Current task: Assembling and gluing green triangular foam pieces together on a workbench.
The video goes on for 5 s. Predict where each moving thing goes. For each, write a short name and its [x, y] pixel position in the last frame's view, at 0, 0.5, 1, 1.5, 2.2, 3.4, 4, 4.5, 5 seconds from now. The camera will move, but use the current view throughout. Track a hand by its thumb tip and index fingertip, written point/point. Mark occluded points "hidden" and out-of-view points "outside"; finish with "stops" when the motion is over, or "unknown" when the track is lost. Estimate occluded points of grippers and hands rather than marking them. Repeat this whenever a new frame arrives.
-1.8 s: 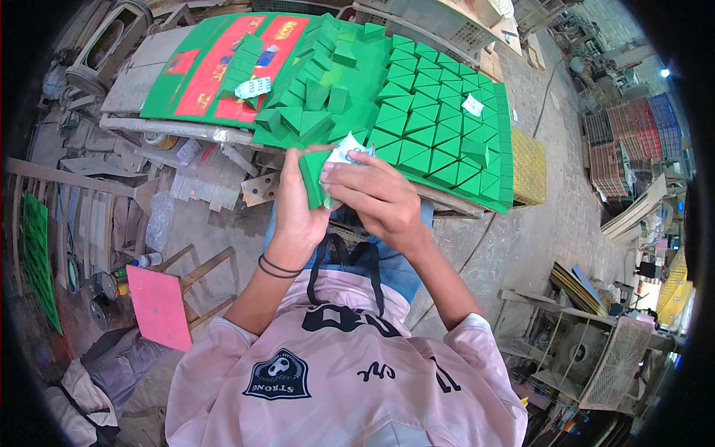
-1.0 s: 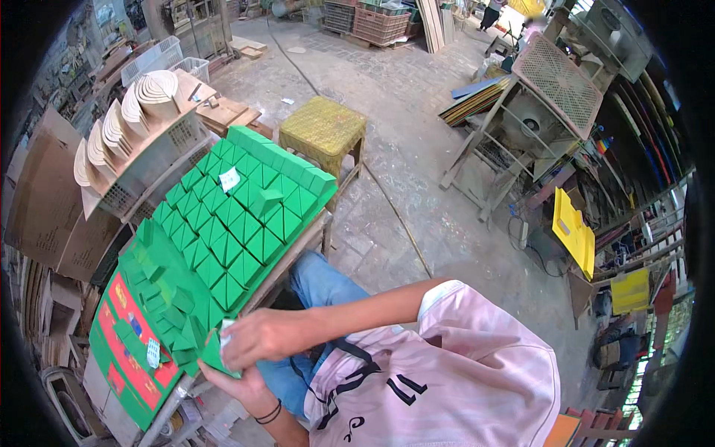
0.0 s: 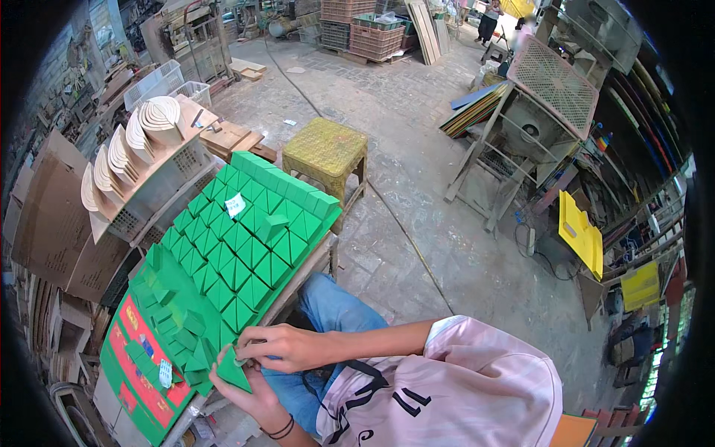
green triangular block: [232, 371] [238, 370] [242, 370] [235, 374] [233, 366] [218, 375] [218, 374] [221, 370] [220, 362]
left hand: [209, 366]/[224, 345] [216, 367]/[229, 350] [223, 364]/[233, 350] [219, 364]/[233, 349] [211, 368]/[218, 349] [210, 371]/[208, 357] [201, 373]/[203, 358] [206, 365]/[212, 347] [200, 371]/[207, 347]
right hand: [266, 367]/[247, 360] [272, 368]/[245, 362] [273, 361]/[246, 356] [266, 364]/[239, 358] [253, 347]/[230, 345] [251, 369]/[223, 379] [254, 367]/[223, 369] [259, 369]/[228, 368] [256, 370]/[225, 374]

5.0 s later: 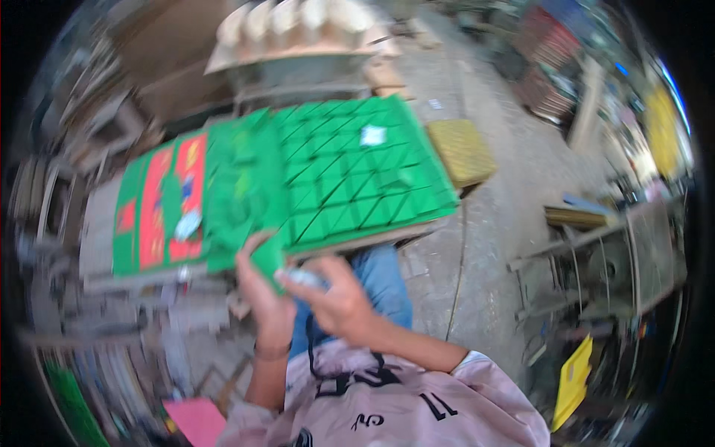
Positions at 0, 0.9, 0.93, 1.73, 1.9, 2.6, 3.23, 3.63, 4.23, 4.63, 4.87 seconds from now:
green triangular block: [269, 258] [289, 266] [291, 266] [274, 276] [264, 275] [271, 280] [241, 316] [212, 378] [208, 408] [205, 388] [203, 381]
folded white and blue paper piece: [305, 278] [322, 240] [321, 237] [297, 252] [296, 271] [290, 265] hidden hidden hidden [244, 377] [244, 363]
left hand: [242, 251]/[267, 236] [258, 242]/[283, 235] [256, 243]/[281, 236] [238, 252]/[261, 245] [239, 256]/[259, 249] [252, 257]/[263, 252] [219, 311]/[219, 297] [210, 375]/[199, 374] [203, 402]/[196, 404] [193, 386]/[190, 383] [191, 379]/[188, 376]
right hand: [307, 292]/[280, 277] [321, 267]/[296, 239] [319, 269]/[293, 242] [305, 281]/[272, 259] [304, 288]/[269, 270] [304, 282]/[269, 264] [272, 327]/[226, 316] [258, 382]/[213, 385] [261, 398]/[220, 401] [267, 388]/[224, 386] [265, 376]/[223, 369]

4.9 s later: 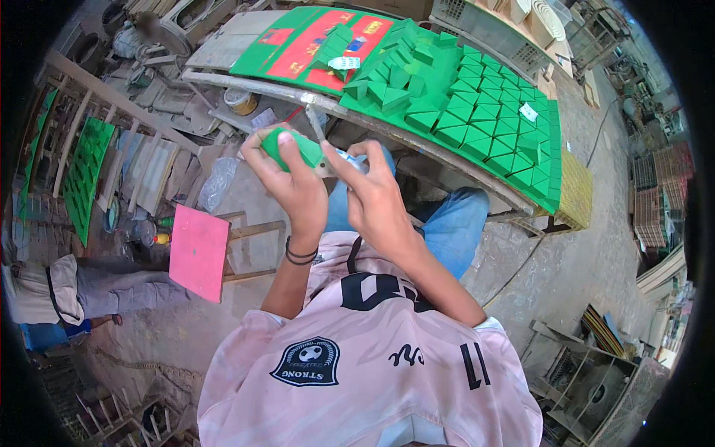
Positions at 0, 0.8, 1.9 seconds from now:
green triangular block: [292, 149] [330, 131] [281, 146]
folded white and blue paper piece: [349, 161] [383, 154] hidden
left hand: [285, 135]/[279, 135] [325, 114]/[313, 109] [281, 136]/[267, 134]
right hand: [351, 192]/[327, 149] [389, 182]/[371, 147] [349, 171]/[318, 148]

